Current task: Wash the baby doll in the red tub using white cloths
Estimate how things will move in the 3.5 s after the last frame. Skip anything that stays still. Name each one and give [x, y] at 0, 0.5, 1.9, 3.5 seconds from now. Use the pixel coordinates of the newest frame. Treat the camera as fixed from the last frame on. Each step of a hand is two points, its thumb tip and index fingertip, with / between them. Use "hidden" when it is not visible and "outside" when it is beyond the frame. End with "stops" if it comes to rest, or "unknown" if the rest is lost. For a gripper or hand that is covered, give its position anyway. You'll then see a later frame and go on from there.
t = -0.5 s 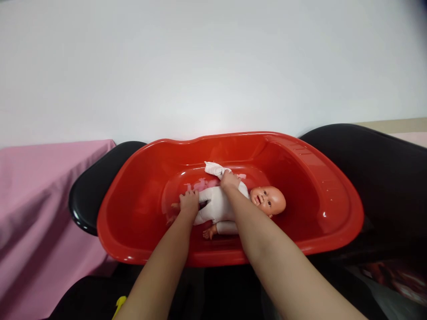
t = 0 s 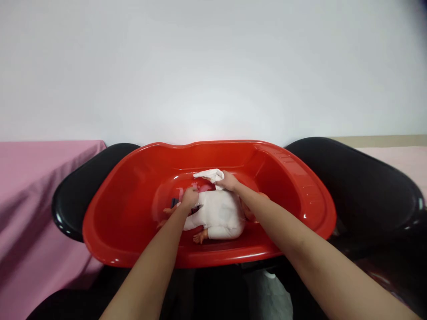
small white washcloth: [211, 176] [213, 180] [229, 180] [236, 168]
right hand: [215, 184]/[214, 177] [223, 181]/[221, 176] [232, 181]/[236, 183] [240, 157]/[240, 159]

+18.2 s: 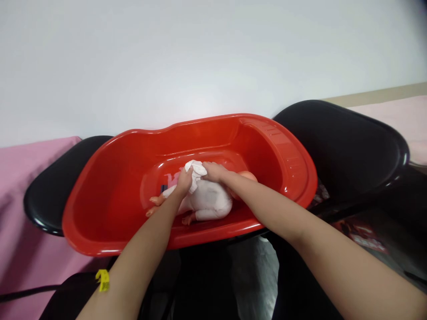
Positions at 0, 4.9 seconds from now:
baby doll: [208, 196] [195, 318]

